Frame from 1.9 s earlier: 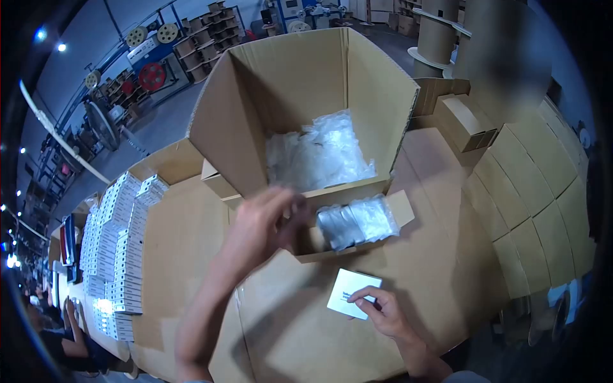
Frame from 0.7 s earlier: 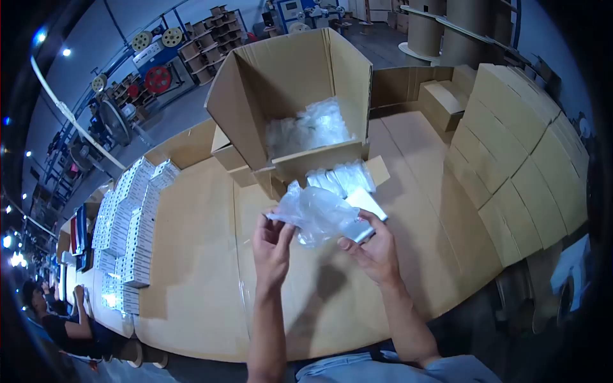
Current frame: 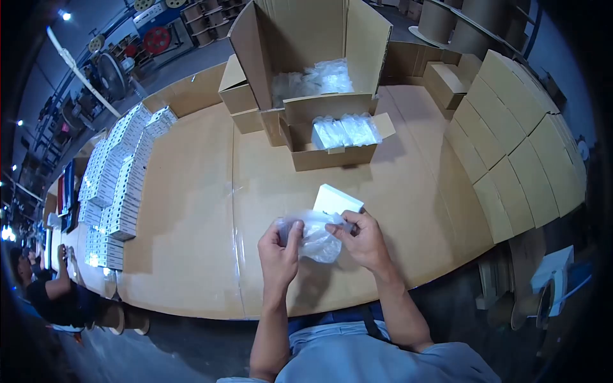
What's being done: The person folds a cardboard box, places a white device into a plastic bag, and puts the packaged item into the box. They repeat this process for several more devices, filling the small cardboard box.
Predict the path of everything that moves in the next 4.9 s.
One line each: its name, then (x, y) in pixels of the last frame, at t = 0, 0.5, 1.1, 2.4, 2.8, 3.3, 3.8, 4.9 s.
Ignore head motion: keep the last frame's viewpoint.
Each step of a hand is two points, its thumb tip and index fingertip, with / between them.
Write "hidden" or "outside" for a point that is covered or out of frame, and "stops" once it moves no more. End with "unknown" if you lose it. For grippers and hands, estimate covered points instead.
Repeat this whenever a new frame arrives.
white square device: (337, 205) (342, 217) (346, 217) (343, 225) (356, 211) (351, 214) (356, 215) (301, 219)
clear plastic bag: (312, 237) (312, 239) (324, 239) (317, 239) (320, 219) (312, 237) (309, 247) (308, 251)
left hand: (299, 223)/(302, 226) (285, 219)/(289, 218) (303, 236)/(302, 228) (285, 204)/(283, 193) (306, 244)/(288, 225) (317, 241)/(300, 224) (320, 247)/(301, 233) (320, 249)/(292, 227)
right hand: (326, 231)/(333, 225) (332, 239)/(336, 238) (337, 236)/(340, 232) (334, 243)/(337, 243) (342, 229)/(344, 230) (347, 235)/(347, 230) (368, 229)/(370, 226) (351, 222)/(308, 216)

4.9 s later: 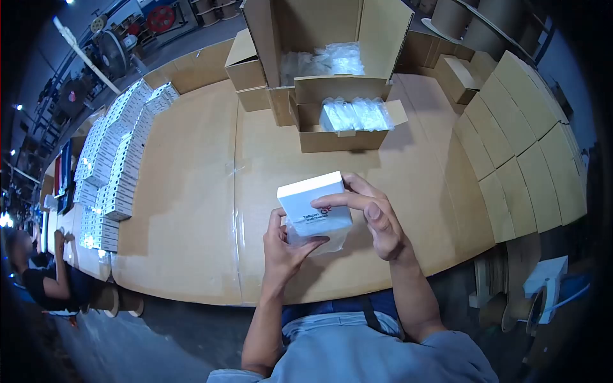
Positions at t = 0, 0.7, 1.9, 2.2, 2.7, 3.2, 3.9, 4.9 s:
white square device: (314, 204) (312, 196) (309, 215) (315, 225) (316, 229) (316, 233) (318, 231) (331, 106)
clear plastic bag: (314, 237) (309, 232) (311, 237) (314, 228) (315, 227) (315, 230) (314, 229) (330, 102)
left hand: (327, 236)/(299, 211) (319, 234)/(293, 210) (279, 221)/(294, 213) (286, 225)/(292, 205) (281, 222)/(297, 212) (299, 225)/(307, 223) (285, 215)/(295, 204) (183, 169)/(179, 161)
right hand: (371, 210)/(321, 200) (369, 208)/(322, 185) (341, 213)/(338, 207) (348, 215)/(346, 211) (340, 224)/(339, 204) (335, 228)/(334, 224) (335, 238)/(331, 220) (337, 119)/(342, 111)

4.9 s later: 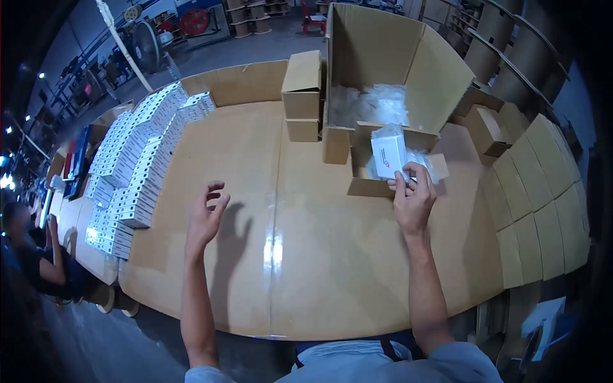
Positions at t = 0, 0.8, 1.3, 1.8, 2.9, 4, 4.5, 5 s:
white square device: (389, 156) (374, 167) (372, 167) (370, 162) stops
clear plastic bag: (388, 152) (375, 165) (373, 164) stops
white square device: hidden hidden hidden (165, 130) (428, 211) (455, 128) (408, 239) (391, 245)
clear plastic bag: hidden hidden hidden hidden hidden (406, 126) (386, 264) (377, 280)
left hand: (227, 196)/(222, 185) (143, 133)/(140, 121) (146, 129)/(146, 119) (158, 138)/(154, 125) (343, 95)/(337, 88) (405, 113)/(397, 97) (373, 240)/(359, 233) (369, 279)/(375, 260)
right hand: (398, 173)/(404, 166) (386, 174)/(387, 171) (381, 183)/(387, 171) (374, 186)/(386, 166) (433, 229)/(429, 221) (442, 153)/(444, 130) (409, 255)/(403, 259) (406, 248)/(399, 254)

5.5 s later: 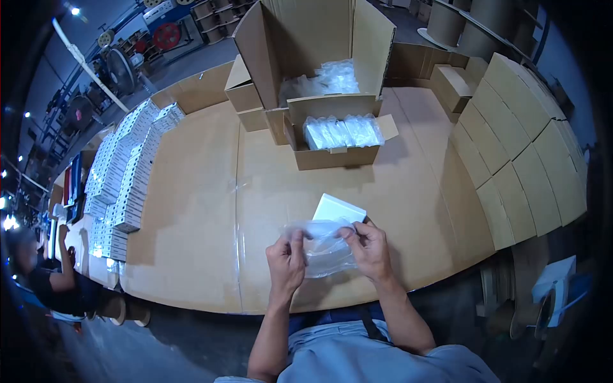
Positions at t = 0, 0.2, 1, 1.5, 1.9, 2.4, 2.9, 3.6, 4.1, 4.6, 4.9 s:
white square device: (339, 215) (341, 215) (338, 223) (352, 221) (354, 209) (326, 202) (327, 224) (320, 226) (319, 236) (324, 240) (317, 238)
clear plastic bag: (323, 249) (320, 247) (322, 247) (324, 232) (317, 235) (323, 248) (324, 249) (321, 248) (319, 234) (322, 239) (316, 236)
left hand: (300, 229)/(307, 238) (289, 229)/(291, 228) (303, 231)/(302, 231) (304, 241)/(269, 199) (324, 251)/(306, 231) (328, 256)/(313, 243) (328, 259)/(317, 235) (290, 232)/(303, 228) (285, 229)/(299, 218) (306, 235)/(313, 233) (294, 231)/(303, 229)
right hand: (339, 235)/(337, 230) (341, 233)/(338, 234) (334, 247)/(341, 243) (341, 244)/(350, 239) (360, 232)/(354, 219) (341, 212)/(361, 193) (337, 210)/(346, 199) (346, 226)/(345, 220) (335, 241)/(338, 219) (338, 240)/(336, 234) (354, 233)/(353, 229)

